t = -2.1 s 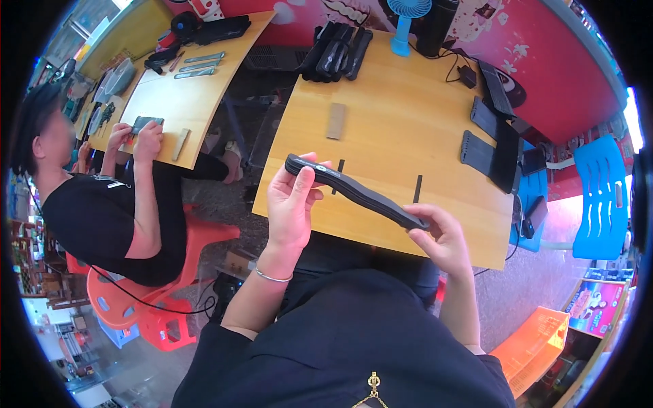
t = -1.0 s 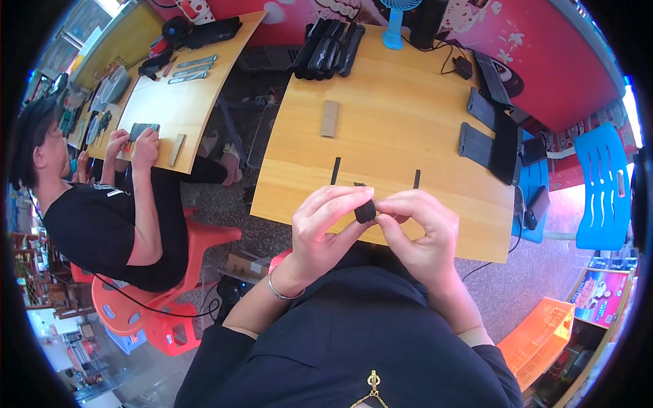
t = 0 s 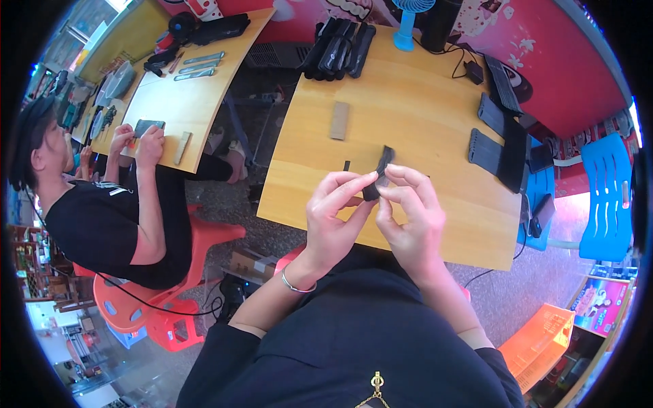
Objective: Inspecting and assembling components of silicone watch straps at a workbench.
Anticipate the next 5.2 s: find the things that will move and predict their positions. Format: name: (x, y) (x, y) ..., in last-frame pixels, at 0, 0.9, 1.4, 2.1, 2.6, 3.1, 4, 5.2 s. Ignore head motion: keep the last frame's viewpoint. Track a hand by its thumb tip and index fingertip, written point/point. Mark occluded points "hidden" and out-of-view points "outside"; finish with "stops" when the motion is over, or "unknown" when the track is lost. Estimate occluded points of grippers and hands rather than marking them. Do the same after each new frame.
stack of black straps: (379, 175) (391, 175) (391, 173) (385, 162) (372, 169) (379, 175) (363, 245) (312, 194)
black strap with white logo: hidden hidden hidden hidden hidden hidden (536, 195) (375, 93)
left hand: (373, 200)/(376, 171) (376, 203)/(377, 183) (374, 199)/(376, 182) (375, 186)/(373, 173) (371, 192)/(371, 199) (363, 200)/(370, 201) (293, 255)/(314, 257) (275, 239)/(281, 246)
right hand: (386, 194)/(390, 187) (388, 195)/(391, 195) (384, 199)/(392, 190) (396, 175)/(399, 172) (401, 174)/(394, 176) (372, 205)/(383, 169) (555, 192)/(550, 184) (395, 120)/(386, 111)

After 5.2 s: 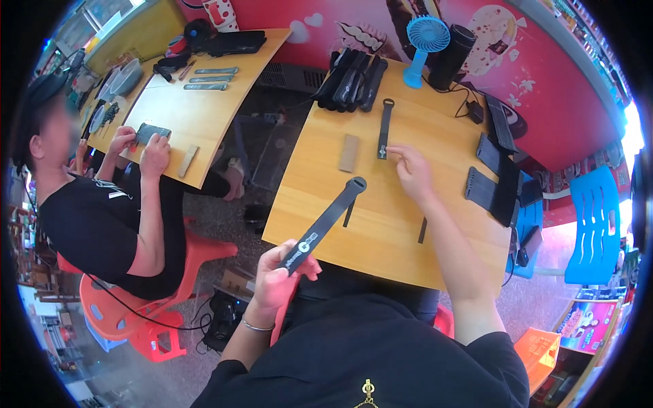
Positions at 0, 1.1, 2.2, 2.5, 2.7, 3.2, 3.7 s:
stack of black straps: (324, 224) (380, 227) (364, 210) (357, 209) (353, 205) (364, 224) (349, 214)
left hand: (288, 265)/(292, 271) (390, 308)/(376, 269) (379, 266)/(364, 258) (383, 268)/(366, 261) (380, 265)/(369, 256) (366, 256)/(366, 250) (368, 258)/(360, 248)
right hand: (400, 156)/(392, 147) (379, 292)/(391, 248) (390, 266)/(387, 242) (389, 266)/(386, 245) (384, 266)/(381, 244) (380, 270)/(386, 256) (375, 265)/(380, 255)

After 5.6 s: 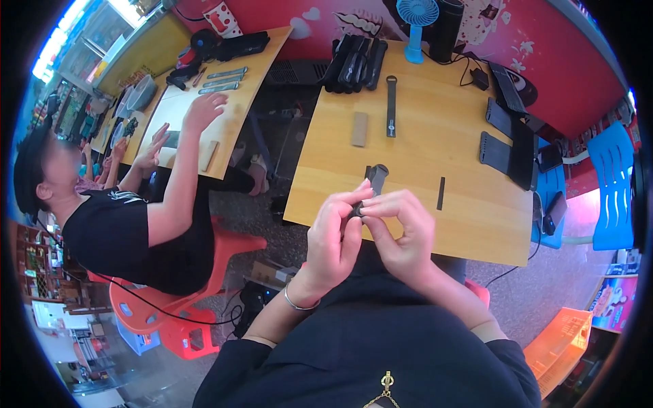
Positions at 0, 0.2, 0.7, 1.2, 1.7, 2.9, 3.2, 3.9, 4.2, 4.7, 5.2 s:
stack of black straps: (371, 189) (368, 200) (360, 195) (373, 180) (396, 228) (340, 159) (394, 149) (408, 181) (392, 178) (360, 181) (353, 188)
black strap with white logo: hidden hidden hidden hidden (482, 177) (420, 104) stops
left hand: (360, 212)/(363, 209) (356, 210)/(357, 206) (358, 228)/(349, 237) (348, 231)/(356, 235) (338, 264)/(339, 264) (324, 209)/(330, 180) (370, 207)/(379, 177) (388, 237)/(391, 194) (382, 236)/(383, 204) (373, 232)/(365, 221) (371, 230)/(363, 221)
right hand: (368, 216)/(371, 209) (376, 197)/(377, 196) (363, 219)/(367, 211) (353, 237)/(348, 209) (526, 146)/(510, 139) (426, 150)/(422, 132) (389, 225)/(390, 194) (403, 247)/(407, 224) (403, 241)/(402, 219) (394, 242)/(381, 216) (389, 233)/(381, 206)

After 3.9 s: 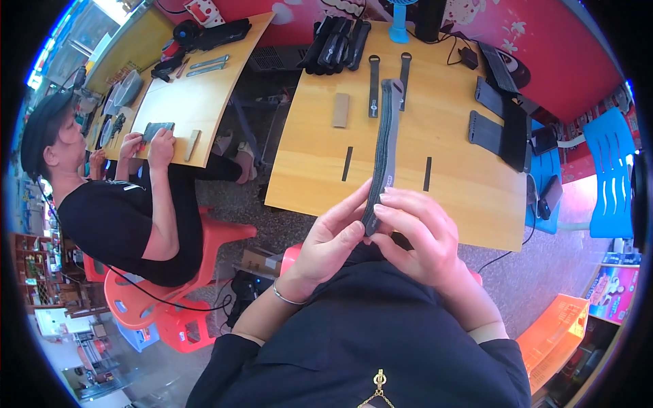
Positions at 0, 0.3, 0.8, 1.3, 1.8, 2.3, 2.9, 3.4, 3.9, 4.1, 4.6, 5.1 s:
stack of black straps: (385, 158) (367, 155) (333, 160) (327, 168) (319, 165) (319, 166) (324, 163) (323, 162) (320, 156) (326, 153) (390, 198) (380, 230)
left hand: (365, 220)/(369, 174) (359, 218)/(361, 184) (349, 214)/(341, 203) (347, 212)/(339, 203) (344, 214)/(335, 205) (345, 215)/(337, 204) (350, 216)/(331, 177) (349, 220)/(330, 177) (349, 220)/(328, 179) (349, 219)/(332, 179) (337, 222)/(354, 206) (355, 219)/(357, 203)
right hand: (382, 230)/(383, 204) (382, 224)/(376, 199) (372, 225)/(354, 196) (366, 215)/(355, 186) (366, 217)/(347, 193) (365, 216)/(352, 177) (366, 220)/(353, 188) (367, 221)/(350, 194) (364, 223)/(350, 203) (361, 221)/(354, 199) (361, 239)/(351, 213) (372, 238)/(366, 206)

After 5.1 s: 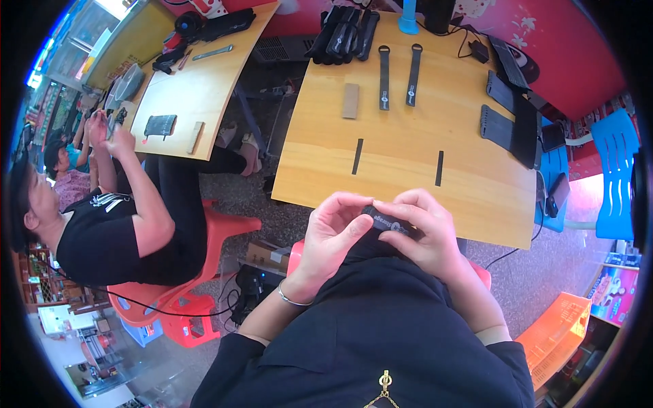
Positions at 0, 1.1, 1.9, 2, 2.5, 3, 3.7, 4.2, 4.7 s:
stack of black straps: (396, 226) (378, 223) (348, 227) (317, 234) (158, 259) (179, 219) (283, 238) (295, 234) (366, 227)
left hand: (370, 215)/(372, 198) (380, 234)/(379, 214) (339, 180)/(358, 178) (347, 239)/(358, 241) (188, 391)/(196, 397) (167, 365)/(180, 376) (373, 275)/(364, 269) (368, 258)/(358, 253) (372, 187)/(401, 169)
right hand: (387, 235)/(382, 202) (391, 227)/(392, 217) (386, 275)/(384, 268) (397, 251)/(399, 244) unknown

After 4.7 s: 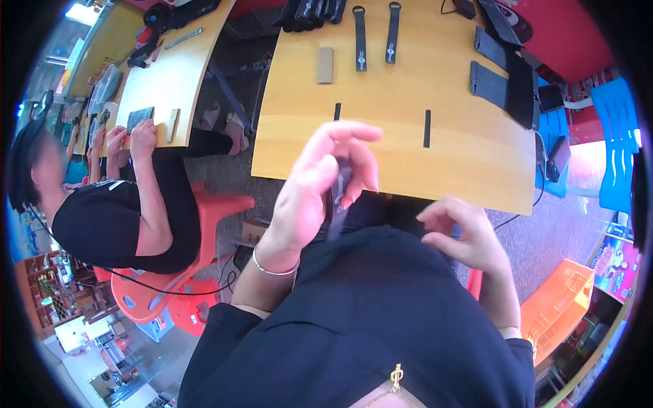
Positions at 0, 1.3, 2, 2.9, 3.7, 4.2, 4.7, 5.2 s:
stack of black straps: (338, 202) (398, 167) (386, 176) (386, 153) (389, 161) (397, 166) (402, 148) (420, 141)
left hand: (340, 156)/(376, 132) (380, 172)/(373, 148) (386, 187)/(385, 163) (378, 162)/(376, 149) (384, 163)/(379, 148) (389, 167)/(384, 155) (391, 152)/(382, 138) (399, 165)/(403, 176)
right hand: (429, 240)/(430, 218) (406, 172)/(403, 152) (405, 176)/(405, 165) (395, 166)/(399, 154) (398, 171)/(405, 158) (399, 168)/(403, 159) (419, 139)/(418, 136) (410, 155)/(414, 152)

